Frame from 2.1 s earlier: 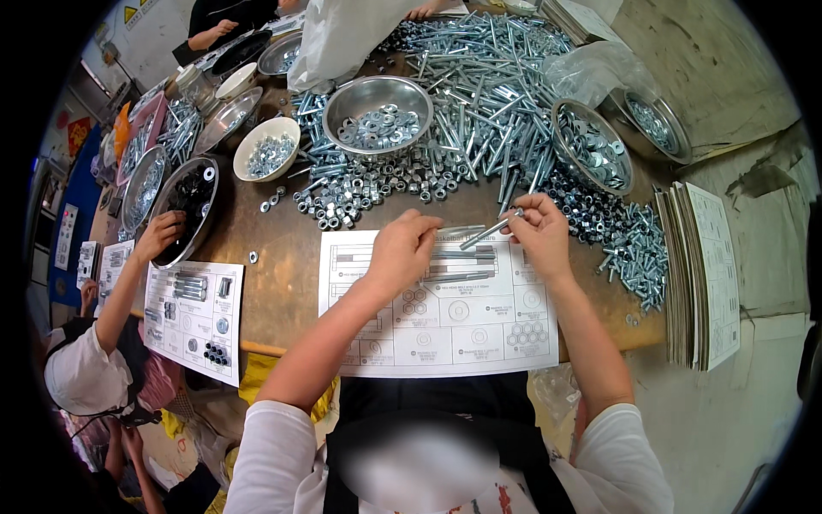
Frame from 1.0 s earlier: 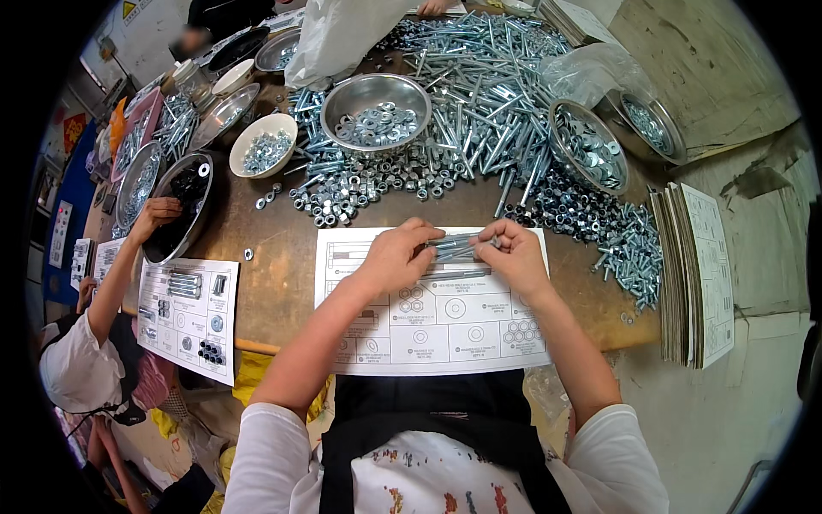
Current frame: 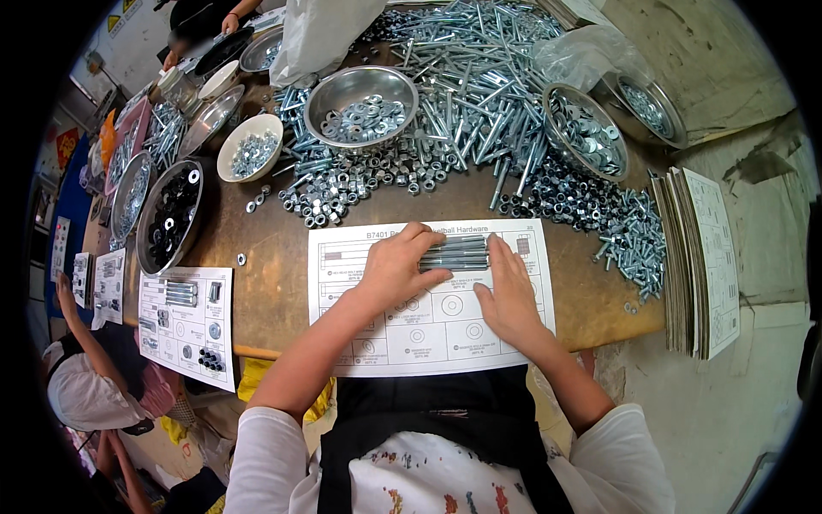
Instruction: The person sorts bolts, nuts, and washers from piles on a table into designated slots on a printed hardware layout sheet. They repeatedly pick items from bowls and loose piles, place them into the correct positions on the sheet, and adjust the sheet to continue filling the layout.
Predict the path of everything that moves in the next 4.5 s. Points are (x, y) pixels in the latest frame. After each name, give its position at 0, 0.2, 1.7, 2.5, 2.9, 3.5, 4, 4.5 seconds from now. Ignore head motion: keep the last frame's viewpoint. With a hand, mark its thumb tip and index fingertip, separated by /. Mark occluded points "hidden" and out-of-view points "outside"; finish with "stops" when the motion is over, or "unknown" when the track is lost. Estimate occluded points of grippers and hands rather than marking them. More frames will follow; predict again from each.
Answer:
bunch of long silver bolts: (455, 253) (455, 254) (483, 258) stops
pair of dark lock nuts: hidden hidden hidden (508, 208) (502, 206) (517, 328) stops
pair of dark lock nuts: hidden hidden hidden (520, 209) (506, 207) (535, 324) stops
left hand: (446, 276)/(440, 238) (447, 277)/(442, 239) (455, 235)/(456, 209) (494, 211)/(492, 206) (493, 213)/(493, 202) (509, 338)/(512, 327) (510, 282)/(512, 262) (503, 202)/(501, 195)
right hand: (478, 287)/(496, 235) (484, 271)/(496, 217) (541, 233)/(542, 215) (523, 214)/(522, 212) (509, 211)/(509, 205) (535, 330)/(534, 317) (548, 278)/(546, 262) (527, 212)/(534, 209)

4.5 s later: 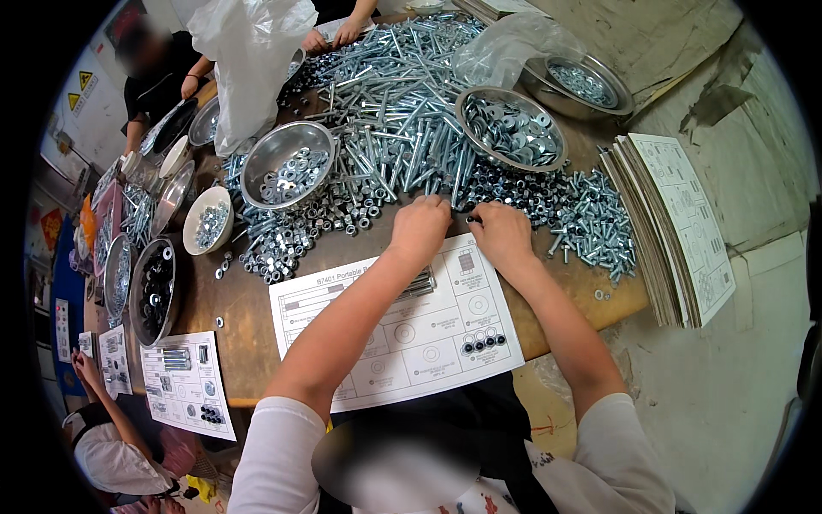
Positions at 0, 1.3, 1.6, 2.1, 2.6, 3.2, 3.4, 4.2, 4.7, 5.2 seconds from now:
pair of dark lock nuts: hidden (461, 317) (470, 333) stops
pair of dark lock nuts: (473, 218) (484, 314) (486, 331) stops
short silver bolt: hidden hidden hidden hidden hidden (545, 225) (470, 252) (459, 262) stops
short silver bolt: hidden hidden hidden hidden (565, 246) (579, 275) (538, 273) (466, 260) stops
left hand: (446, 221)/(443, 214) (459, 328)/(463, 312) (461, 337)/(467, 324) (472, 354)/(471, 326) (543, 260)/(550, 245) (541, 232)/(538, 222) (472, 260)/(474, 250) (463, 278)/(452, 274) (463, 281)/(446, 278) (420, 306)/(409, 306)
right hand: (472, 224)/(479, 219) (488, 323)/(481, 310) (498, 333)/(483, 324) (495, 351)/(487, 324) (562, 258)/(569, 244) (571, 275)/(576, 273) (530, 272)/(534, 266) (469, 254)/(467, 250) (523, 130)/(520, 130) (505, 129)/(511, 129)

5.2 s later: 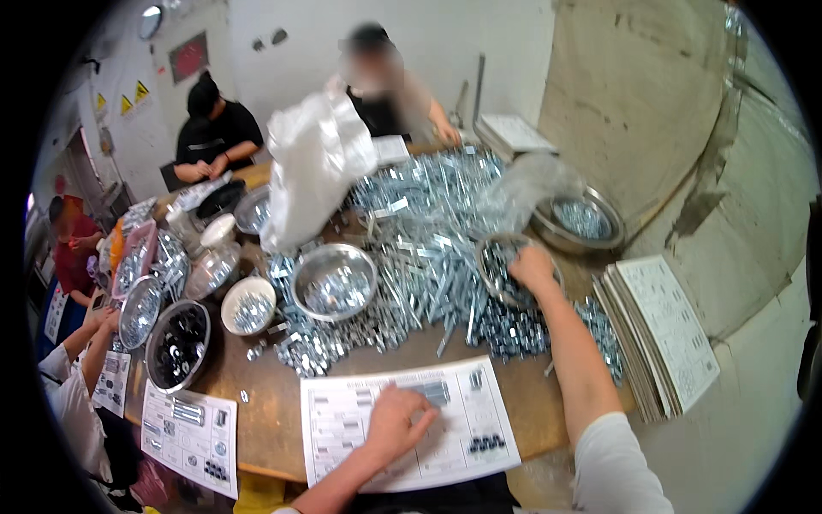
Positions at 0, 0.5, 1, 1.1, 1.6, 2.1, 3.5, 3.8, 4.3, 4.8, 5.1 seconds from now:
large flat washer: hidden (461, 365) (458, 422) (467, 431) (495, 418) (482, 415) hidden hidden hidden hidden hidden
left hand: (434, 413)/(424, 412) (427, 368)/(445, 368) (446, 410)/(464, 408) (451, 421)/(471, 419) (497, 470)/(518, 480) (494, 495)/(511, 500) (392, 354)/(381, 341) (391, 354)/(381, 342) (389, 355)/(382, 344) (384, 355)/(378, 343) (389, 360)/(383, 343)
right hand: (512, 265)/(517, 264) (465, 358)/(469, 354) (459, 435)/(462, 422) (466, 443)/(466, 429) (496, 427)/(498, 415) (490, 409)/(493, 405) (408, 338)/(417, 337) (401, 334)/(409, 327) (409, 338)/(414, 333) (399, 346)/(404, 340) (411, 354)/(413, 336)

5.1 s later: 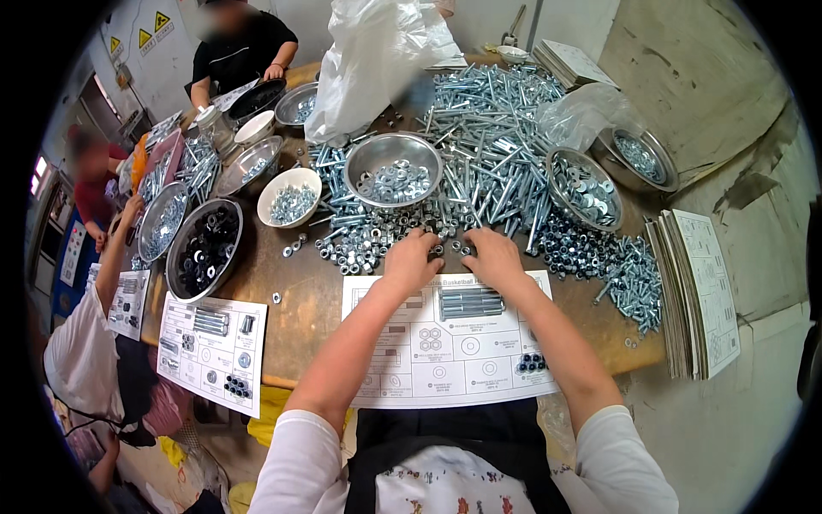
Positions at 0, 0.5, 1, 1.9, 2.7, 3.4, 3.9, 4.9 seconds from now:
pair of silver hex nuts: (435, 251) (417, 255) (425, 338) stops
pair of silver hex nuts: (462, 248) (451, 273) (439, 336) stops
pair of medium silver bolts: hidden hidden hidden hidden (341, 196) (368, 315) (380, 355) (376, 355)
left hand: (440, 263)/(436, 245) (426, 262)/(420, 250) (427, 358)/(425, 340) (415, 340)/(416, 309) (346, 218)/(340, 214) (362, 314)/(364, 313) (364, 352)/(365, 343) (334, 250)/(337, 240)
right hand: (464, 259)/(468, 241) (448, 283)/(450, 271) (448, 348)/(445, 327) (445, 354)/(446, 318) (456, 343)/(455, 330) (393, 329)/(394, 323) (401, 371)/(404, 362) (437, 361)/(434, 351)

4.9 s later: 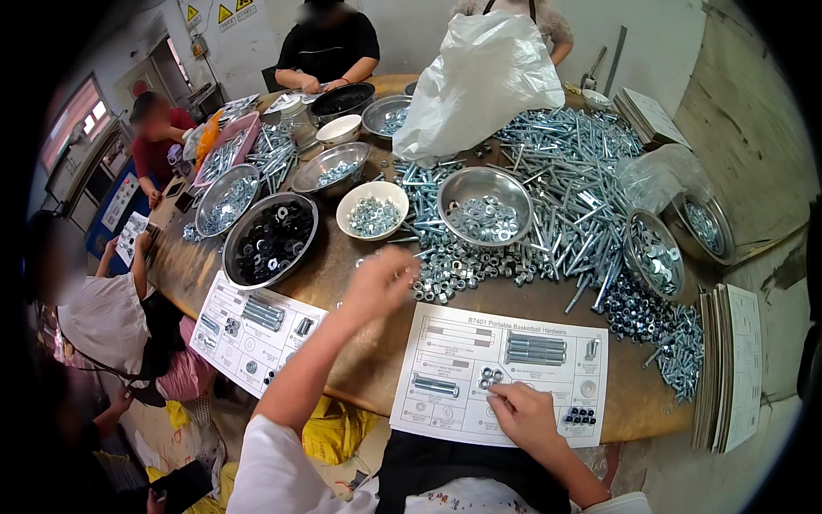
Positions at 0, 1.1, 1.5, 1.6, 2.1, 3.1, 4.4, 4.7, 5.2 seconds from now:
single silver lock nut: hidden (403, 321) (417, 406) stops
stack of silver washers: hidden hidden hidden hidden hidden (486, 219) (574, 351) (581, 377) (567, 399)
left hand: (410, 276)/(413, 266) (402, 325)/(402, 316) (414, 414)/(413, 403) (416, 414)/(413, 404) (420, 408)/(411, 394) (482, 230)/(463, 219) (552, 347)/(565, 339) (558, 370)/(570, 363) (558, 381)/(563, 386)
right hand: (491, 401)/(490, 391) (489, 424)/(489, 419) (481, 430)/(480, 424) (481, 430)/(481, 425) (623, 368)/(623, 362) (609, 360)/(609, 364) (554, 359)/(568, 323) (562, 383)/(568, 357) (559, 405)/(565, 369)

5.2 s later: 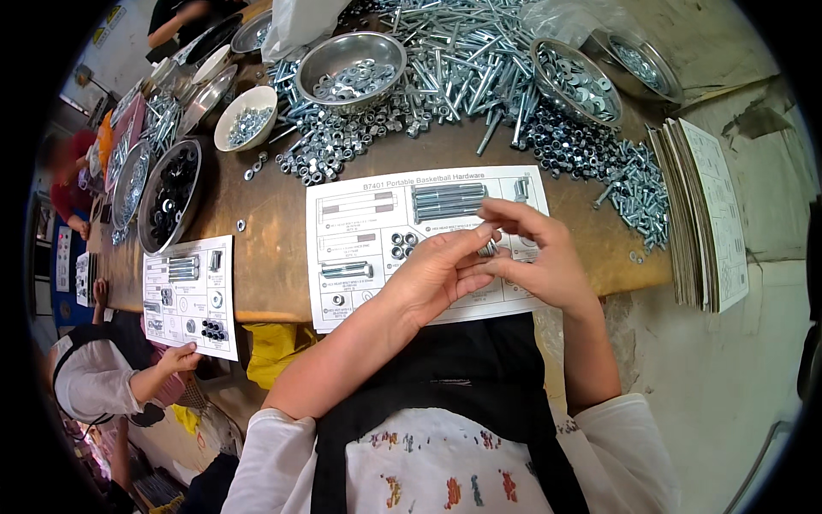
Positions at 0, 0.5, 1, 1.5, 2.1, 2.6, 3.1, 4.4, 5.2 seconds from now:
stack of silver washers: (488, 244) (489, 247) (495, 257) (471, 279) (457, 278) (456, 280) hidden hidden hidden
handful of small silver washers: hidden hidden hidden hidden hidden hidden hidden (224, 126) (259, 206)
left hand: (479, 227)/(493, 235) (482, 226)/(500, 237) (487, 252)/(506, 263) (464, 327)/(482, 338) (260, 82)/(263, 84) (274, 192)/(269, 174) (233, 105)/(212, 91) (225, 133)/(227, 132) (259, 220)/(246, 202)
right hand: (491, 258)/(485, 210) (496, 258)/(494, 210) (502, 263)/(503, 226) (486, 285)/(479, 268) (476, 259)/(476, 252) (325, 199)/(323, 196) (411, 242)/(408, 236) (430, 254)/(427, 249) (302, 215)/(302, 212)

